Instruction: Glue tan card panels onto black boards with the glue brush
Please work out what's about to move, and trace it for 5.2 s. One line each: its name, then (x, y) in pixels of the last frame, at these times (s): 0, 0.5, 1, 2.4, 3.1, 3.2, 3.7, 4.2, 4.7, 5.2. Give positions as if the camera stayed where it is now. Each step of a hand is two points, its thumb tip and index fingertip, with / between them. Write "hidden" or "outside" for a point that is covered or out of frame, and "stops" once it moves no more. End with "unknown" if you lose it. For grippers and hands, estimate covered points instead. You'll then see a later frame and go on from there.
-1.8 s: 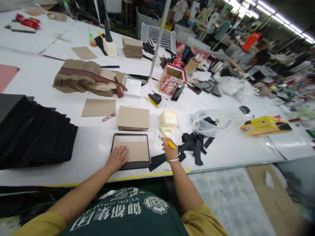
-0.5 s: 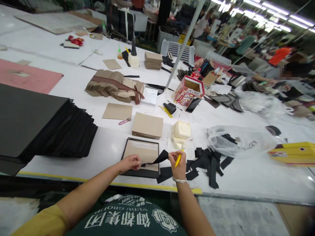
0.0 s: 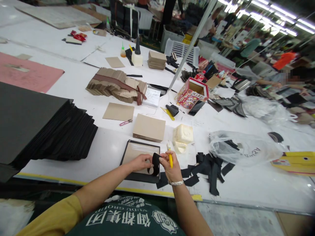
yellow-handled glue brush: (170, 157) (171, 159) (165, 154) (162, 152) (160, 150) (162, 150) (154, 156) (143, 157) (184, 173) (170, 170)
black fabric strip: (156, 162) (149, 163) (145, 148) (145, 146) (145, 147) stops
black fabric strip: hidden hidden hidden hidden hidden hidden (175, 173) (175, 173) (169, 166) (177, 170)
left hand: (154, 166)/(152, 164) (143, 173)/(141, 172) (132, 147)/(130, 153) (131, 146)/(129, 151) (131, 145)/(128, 151) (132, 146)/(127, 148) (138, 157)/(137, 146) (138, 158)/(137, 150) (142, 160)/(147, 158) (159, 158)/(159, 158)
right hand: (162, 159)/(167, 154) (164, 158)/(167, 155) (160, 152)/(163, 151) (159, 150)/(161, 148) (159, 151)/(161, 147) (159, 151)/(161, 147) (152, 157)/(152, 154) (142, 158)/(139, 156) (183, 175)/(179, 169) (171, 172)/(169, 164)

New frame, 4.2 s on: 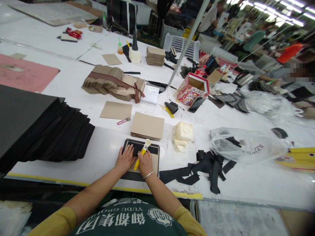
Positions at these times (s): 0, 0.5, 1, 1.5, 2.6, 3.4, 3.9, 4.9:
yellow-handled glue brush: (141, 156) (183, 171) (169, 169) (161, 165) (159, 151) (159, 153) (158, 152) (156, 158)
black fabric strip: (173, 173) (168, 165) (177, 169) (174, 168) stops
left hand: (135, 157)/(135, 149) (140, 159)/(145, 156) (158, 156)/(158, 157) (158, 156)/(157, 156) (133, 155)/(133, 147) (136, 158)/(135, 147) (137, 156)/(136, 145) (120, 152)/(117, 139)
right hand: (139, 157)/(137, 155) (182, 174)/(178, 168) (170, 171)/(167, 162) (161, 168)/(159, 162) (154, 150)/(157, 148) (156, 152)/(158, 150) (157, 152)/(157, 148) (154, 160)/(153, 154)

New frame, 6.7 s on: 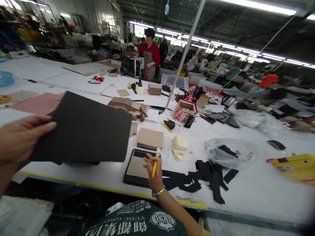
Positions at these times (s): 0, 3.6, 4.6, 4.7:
yellow-handled glue brush: (156, 165) (186, 149) stops
right hand: (149, 164)/(152, 160) (161, 138)/(162, 141) (159, 141)/(162, 144) (159, 142)/(163, 143)

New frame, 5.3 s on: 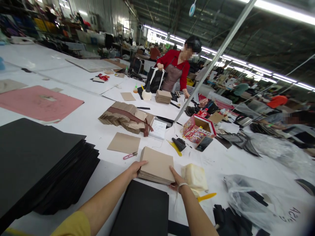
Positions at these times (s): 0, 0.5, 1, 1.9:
stack of tan card panels: (157, 166) (157, 159) (167, 154) (155, 164)
left hand: (148, 161)/(148, 164) (150, 165)/(143, 160) (138, 153)/(139, 150) (159, 171)/(157, 172)
right hand: (172, 167)/(170, 173) (169, 166)/(159, 167) (177, 156)/(168, 156) (156, 157)/(155, 156)

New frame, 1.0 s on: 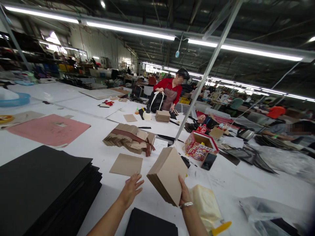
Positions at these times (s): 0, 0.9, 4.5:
stack of tan card panels: (167, 174) (157, 188) (155, 194)
left hand: (139, 175)/(140, 172) (162, 195)/(160, 197) unknown
right hand: (178, 176)/(170, 177) (158, 179)/(157, 178) unknown

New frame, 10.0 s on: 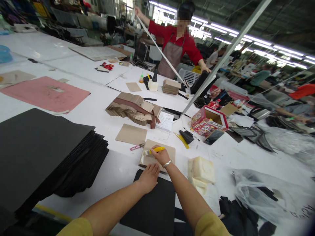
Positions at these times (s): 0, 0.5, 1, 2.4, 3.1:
yellow-handled glue brush: (155, 151) (182, 149) (185, 180) (191, 198) (190, 231)
tan card panel: (157, 155) (157, 155) (157, 155) (155, 161) (152, 205)
left hand: (158, 182)/(160, 168) (158, 182)/(161, 168) (159, 177)/(161, 171) (159, 189)/(154, 174) (134, 206)/(133, 209)
right hand: (153, 149)/(152, 150) (179, 147)/(177, 149) (182, 177)/(179, 177) (184, 189)/(187, 187) (182, 226)/(186, 221)

